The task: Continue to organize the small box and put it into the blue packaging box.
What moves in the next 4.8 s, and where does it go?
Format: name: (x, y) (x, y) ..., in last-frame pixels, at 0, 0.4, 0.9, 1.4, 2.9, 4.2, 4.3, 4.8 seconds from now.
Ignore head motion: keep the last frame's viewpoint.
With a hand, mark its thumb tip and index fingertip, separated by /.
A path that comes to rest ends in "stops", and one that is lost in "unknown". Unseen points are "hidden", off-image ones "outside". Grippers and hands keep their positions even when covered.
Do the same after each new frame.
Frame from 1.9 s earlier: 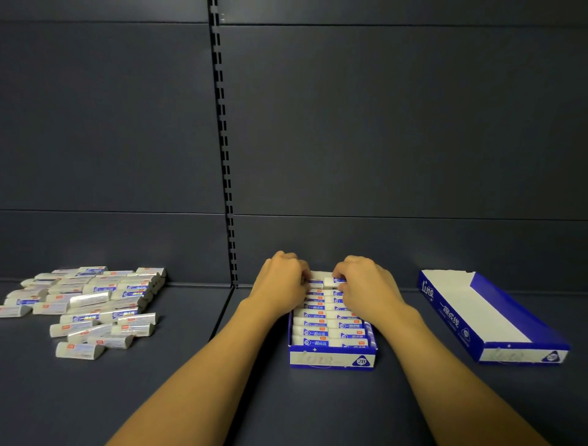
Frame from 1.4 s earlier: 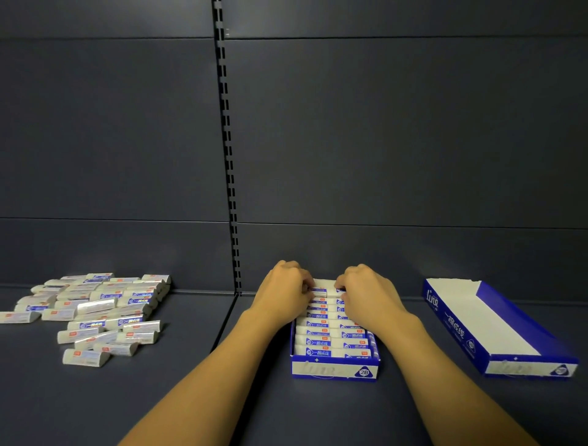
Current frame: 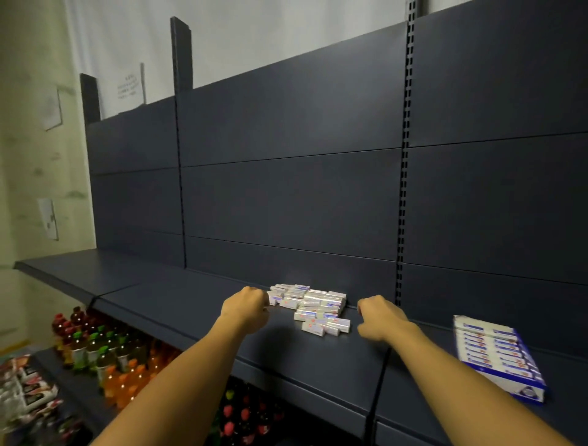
small white eraser box with blue label: (268, 301) (268, 301) (268, 301) (269, 301) (266, 279) (367, 324) (381, 333) (432, 346)
small white eraser box with blue label: hidden hidden hidden hidden (283, 294) (407, 354) (430, 369) (495, 389)
left hand: (261, 308)/(263, 307) (223, 312)/(230, 308) (244, 300)/(249, 300) (260, 295)/(264, 295) (258, 281)/(263, 276) (354, 321)/(367, 320) (367, 330)/(380, 328) (417, 342)/(428, 336)
right hand: (367, 325)/(365, 320) (315, 327)/(312, 321) (308, 303)/(301, 298) (304, 294)/(301, 293) (284, 295)/(285, 285) (414, 364)/(409, 357) (437, 379)/(431, 367) (488, 396)/(496, 381)

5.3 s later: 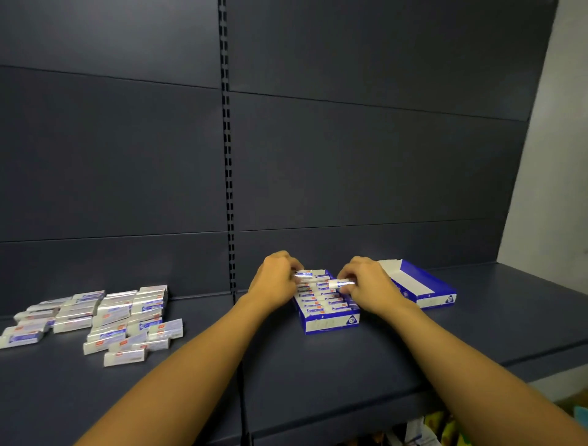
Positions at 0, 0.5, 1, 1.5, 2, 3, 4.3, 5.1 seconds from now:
small white eraser box with blue label: (341, 283) (322, 264) (319, 275) (318, 280) (317, 282) (319, 281) hidden hidden
left hand: (294, 276)/(300, 267) (294, 272)/(299, 265) (298, 278)/(300, 270) (296, 281)/(302, 273) (295, 280)/(300, 276) (272, 278)/(276, 272) outside outside
right hand: (337, 288)/(336, 279) (322, 267)/(318, 261) (317, 279)/(314, 268) (316, 284)/(311, 272) (316, 287)/(311, 273) (319, 278)/(315, 270) (168, 323)/(163, 317) (93, 293)/(87, 283)

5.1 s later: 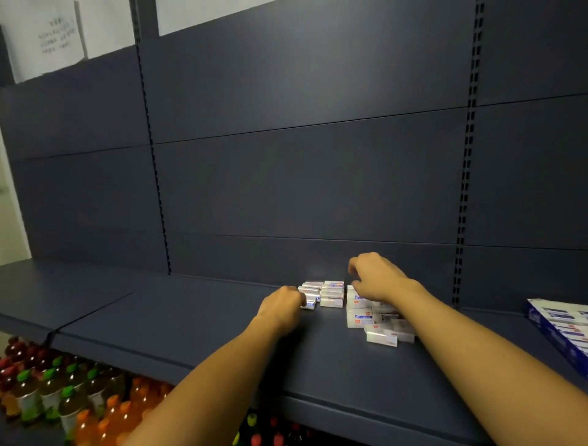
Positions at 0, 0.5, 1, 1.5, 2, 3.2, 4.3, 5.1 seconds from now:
small white eraser box with blue label: (308, 305) (309, 306) (303, 306) (295, 304) (288, 304) (316, 289) (478, 342) outside
small white eraser box with blue label: hidden hidden hidden (322, 308) (321, 315) (349, 299) outside outside
small white eraser box with blue label: (332, 303) (332, 303) (327, 305) (320, 314) (315, 319) stops
left hand: (289, 308)/(298, 304) (303, 307)/(305, 298) (297, 310)/(300, 301) (291, 307)/(294, 297) (284, 307)/(288, 300) (313, 291)/(319, 283) (470, 348)/(472, 338) outside
right hand: (359, 282)/(352, 274) (346, 289)/(338, 287) (335, 304)/(331, 296) (322, 309)/(323, 306) (318, 315)/(322, 312) (351, 311)/(351, 300) outside outside

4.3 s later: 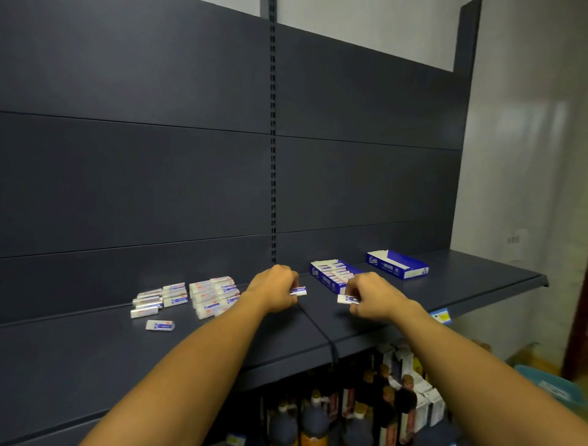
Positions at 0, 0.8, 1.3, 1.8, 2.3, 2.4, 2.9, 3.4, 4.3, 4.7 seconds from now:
small white eraser box with blue label: (298, 291) (348, 276) (342, 262) (326, 256) (330, 263) (330, 266) (331, 272) (331, 272) (331, 268) hidden
small white eraser box with blue label: (348, 299) (379, 283) (369, 261) (353, 255) (342, 258) (343, 258) (341, 265) (341, 269) (343, 267) hidden
left hand: (294, 296)/(294, 289) (350, 281)/(344, 271) (340, 265)/(339, 259) (324, 260)/(325, 256) (328, 262)/(327, 258) (328, 265)/(328, 259) (330, 269)/(328, 263) (331, 266)/(327, 265) (330, 264)/(328, 260) (322, 255)/(320, 252)
right hand: (354, 308)/(351, 301) (383, 287)/(378, 282) (371, 263)/(368, 260) (353, 259)/(350, 255) (341, 263)/(339, 257) (342, 263)/(340, 256) (341, 268)/(336, 261) (341, 271)/(333, 263) (341, 266)/(337, 263) (343, 255)/(335, 251)

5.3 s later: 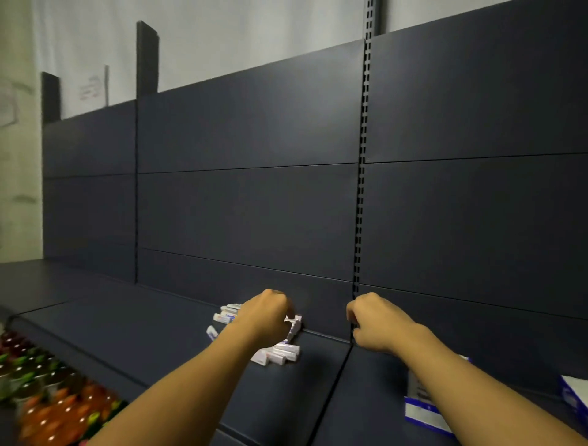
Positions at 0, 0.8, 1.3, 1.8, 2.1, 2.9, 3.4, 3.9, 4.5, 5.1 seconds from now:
small white eraser box with blue label: (212, 334) (212, 334) (212, 334) (213, 333) (216, 335) (185, 301) (179, 302) (210, 301) (259, 330) (325, 401)
small white eraser box with blue label: hidden (209, 318) (209, 318) hidden hidden (203, 313) (199, 315) (212, 307) (256, 361) outside
left hand: (287, 318)/(294, 312) (142, 329)/(154, 325) (175, 323)/(187, 318) (201, 333)/(216, 325) (207, 336)/(212, 333) (172, 304)/(179, 302) (168, 305)/(176, 303) (199, 305)/(208, 298) (244, 333)/(254, 327) (305, 407)/(318, 394)
right hand: (366, 328)/(357, 325) (226, 341)/(227, 338) (226, 322)/(223, 320) (238, 308)/(234, 307) (249, 312)/(243, 314) (218, 318)/(219, 314) (218, 316)/(212, 317) (226, 320)/(227, 309) (274, 381)/(281, 368) outside

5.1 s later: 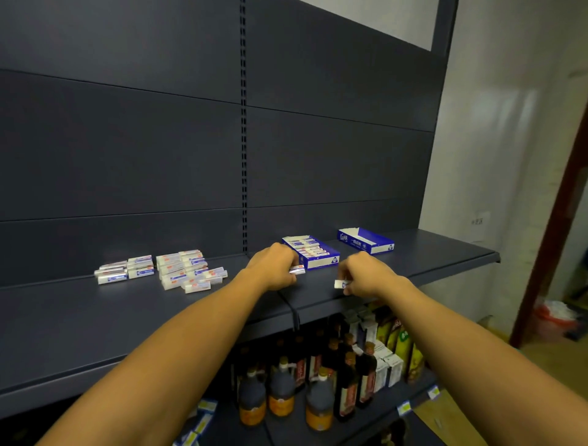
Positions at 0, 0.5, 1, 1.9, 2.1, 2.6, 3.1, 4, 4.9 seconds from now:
small white eraser box with blue label: (297, 269) (317, 257) (321, 236) (305, 237) (307, 238) (303, 243) (303, 247) (305, 246) hidden
small white eraser box with blue label: (342, 284) (360, 270) (355, 242) (317, 238) (317, 237) (320, 238) (316, 243) (316, 245) hidden
left hand: (293, 276)/(293, 268) (319, 263)/(315, 252) (321, 240)/(320, 232) (304, 240)/(303, 233) (307, 241)/(304, 231) (302, 245)/(302, 240) (301, 249)/(302, 242) (304, 244)/(304, 242) (252, 253)/(249, 248)
right hand: (344, 292)/(342, 283) (361, 278)/(358, 271) (355, 249)/(354, 246) (312, 244)/(309, 238) (312, 244)/(309, 237) (314, 244)/(311, 236) (311, 248)/(306, 240) (311, 250)/(307, 244) (309, 242)/(302, 239)

